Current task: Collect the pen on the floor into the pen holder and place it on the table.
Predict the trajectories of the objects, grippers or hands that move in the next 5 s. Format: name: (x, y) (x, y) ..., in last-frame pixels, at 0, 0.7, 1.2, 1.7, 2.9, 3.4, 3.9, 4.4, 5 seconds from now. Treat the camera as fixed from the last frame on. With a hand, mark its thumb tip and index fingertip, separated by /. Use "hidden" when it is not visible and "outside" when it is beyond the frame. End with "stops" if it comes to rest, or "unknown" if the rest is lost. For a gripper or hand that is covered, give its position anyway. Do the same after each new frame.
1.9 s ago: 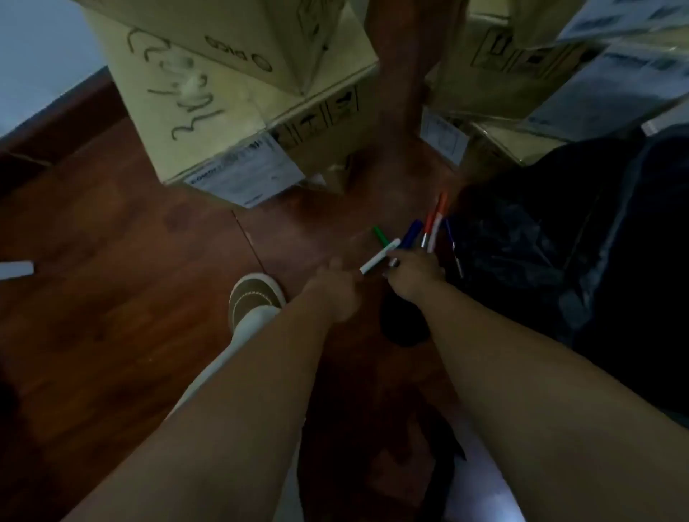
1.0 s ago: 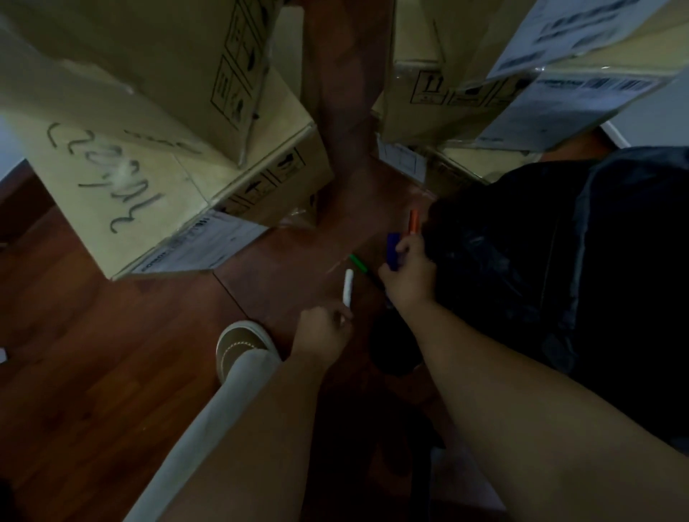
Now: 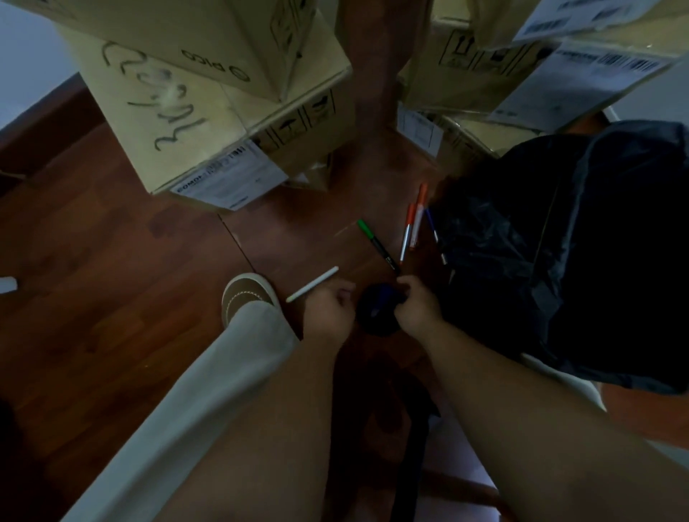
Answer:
black mesh pen holder: (379, 309) (379, 309) (379, 309) (379, 309) (363, 301) (341, 224) (344, 217) stops
white pen: (312, 284) (303, 255) (298, 238) (326, 249) (331, 224) stops
thick blue marker: (385, 298) hidden hidden hidden (339, 218) stops
green-capped pen: (378, 245) (378, 245) (368, 232) (369, 222) (345, 204) stops
red-capped pen: (407, 231) (407, 231) (407, 231) (407, 231) (407, 231) (407, 231) (393, 238) (368, 239) (327, 206)
orange-capped marker: (419, 213) (419, 213) (419, 213) (419, 213) (419, 213) (419, 213) (404, 223) (390, 221) (376, 174)
thin blue pen: (436, 235) (436, 235) (436, 235) (436, 235) (436, 235) (415, 238) (397, 240) (372, 261) (353, 202)
right hand: (401, 305)/(398, 282) (389, 246)/(381, 244) (373, 246)/(372, 232) (366, 235)/(371, 224) (412, 254)/(431, 231) (407, 225)/(425, 215) (397, 235)/(406, 232) (365, 248)/(365, 241) (354, 193)/(362, 188)

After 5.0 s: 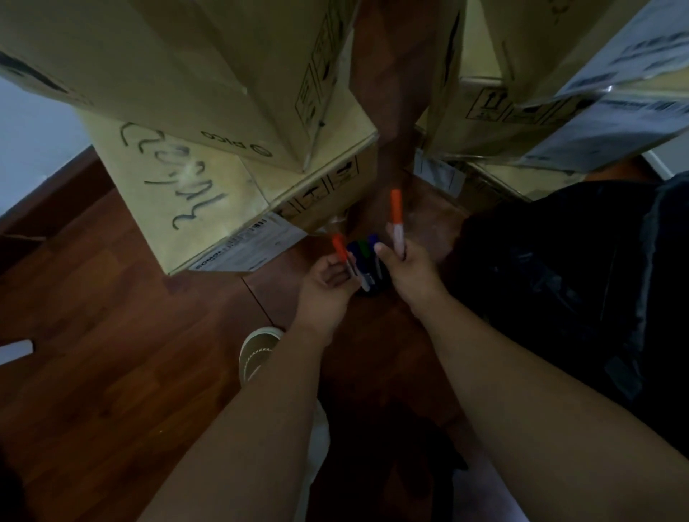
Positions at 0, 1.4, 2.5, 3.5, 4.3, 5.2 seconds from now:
black mesh pen holder: (367, 269) (461, 445) hidden hidden hidden hidden
red-capped pen: (349, 262) (428, 426) (428, 426) (428, 426) hidden hidden
thin blue pen: (376, 255) (453, 356) (453, 356) (453, 356) (453, 356) hidden
left hand: (359, 282)/(354, 259) (456, 506)/(409, 411) unknown
right hand: (376, 244)/(383, 237) (473, 375)/(461, 330) unknown

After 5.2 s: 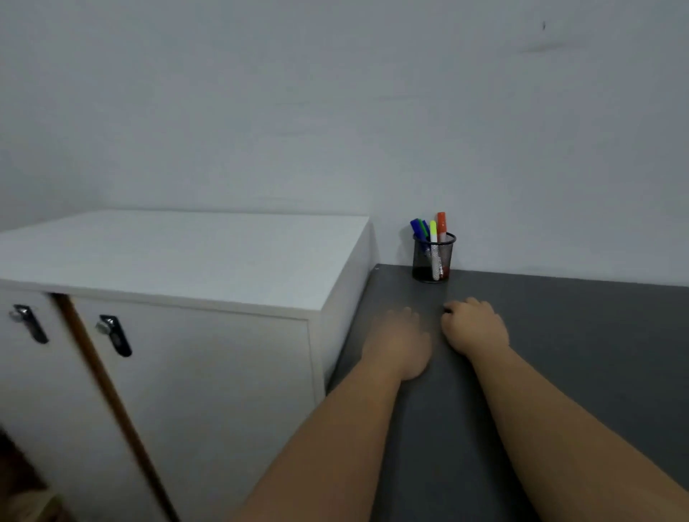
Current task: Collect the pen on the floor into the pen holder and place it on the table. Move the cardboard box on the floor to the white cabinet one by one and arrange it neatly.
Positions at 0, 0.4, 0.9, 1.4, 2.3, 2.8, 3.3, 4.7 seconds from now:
left hand: (425, 332)/(412, 311) (386, 467)/(378, 410) outside outside outside outside outside outside
right hand: (449, 312)/(447, 304) (416, 416)/(411, 385) outside outside outside outside outside outside

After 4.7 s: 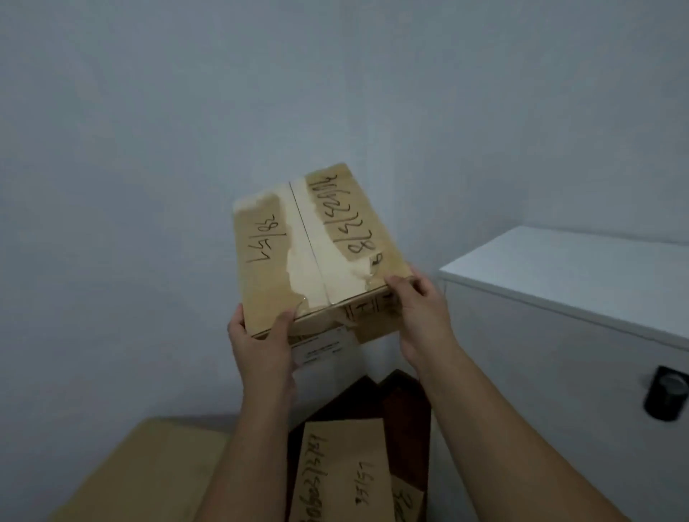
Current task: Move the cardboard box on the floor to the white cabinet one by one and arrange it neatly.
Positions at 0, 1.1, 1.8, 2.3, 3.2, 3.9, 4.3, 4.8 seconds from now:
cardboard box with torn tape patch: (321, 258) outside hidden hidden hidden hidden hidden hidden
plain-topped PICO cardboard box: (151, 474) (151, 474) (151, 474) (151, 474) (171, 496) (209, 360) (394, 229) outside
left hand: (292, 308)/(250, 301) outside outside (391, 351)/(396, 340) outside (172, 443)/(114, 424) (355, 314)/(309, 262) (660, 234)/(648, 197)

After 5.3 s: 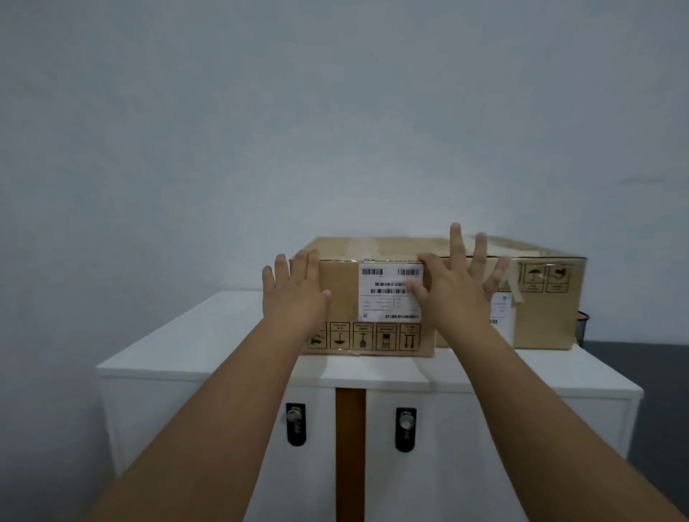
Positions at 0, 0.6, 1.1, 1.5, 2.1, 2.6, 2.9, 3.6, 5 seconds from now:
cardboard box marked 34/57: hidden hidden hidden hidden hidden hidden hidden (58, 373) (225, 298)
left hand: (325, 284)/(311, 245) (323, 298)/(306, 254) outside unknown
right hand: (408, 279)/(420, 257) (400, 277)/(419, 243) (18, 490)/(33, 429) outside outside unknown

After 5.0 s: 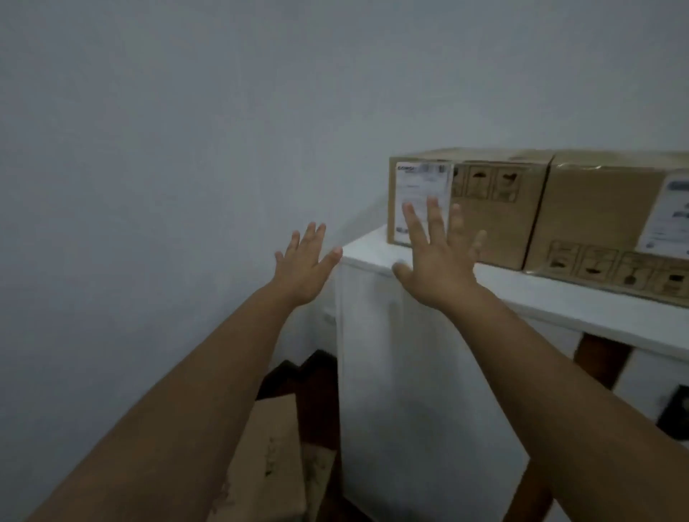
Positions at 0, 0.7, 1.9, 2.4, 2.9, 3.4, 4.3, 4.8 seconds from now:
cardboard box marked 35/57: (264, 461) (264, 461) (187, 348) outside hidden outside outside outside
left hand: (336, 247)/(320, 224) outside (129, 404)/(99, 411) (269, 135)/(199, 108) outside outside outside (488, 320)/(483, 284)
right hand: (397, 259)/(412, 199) (208, 511)/(236, 470) (224, 364)/(247, 353) (505, 69)/(575, 50) unknown

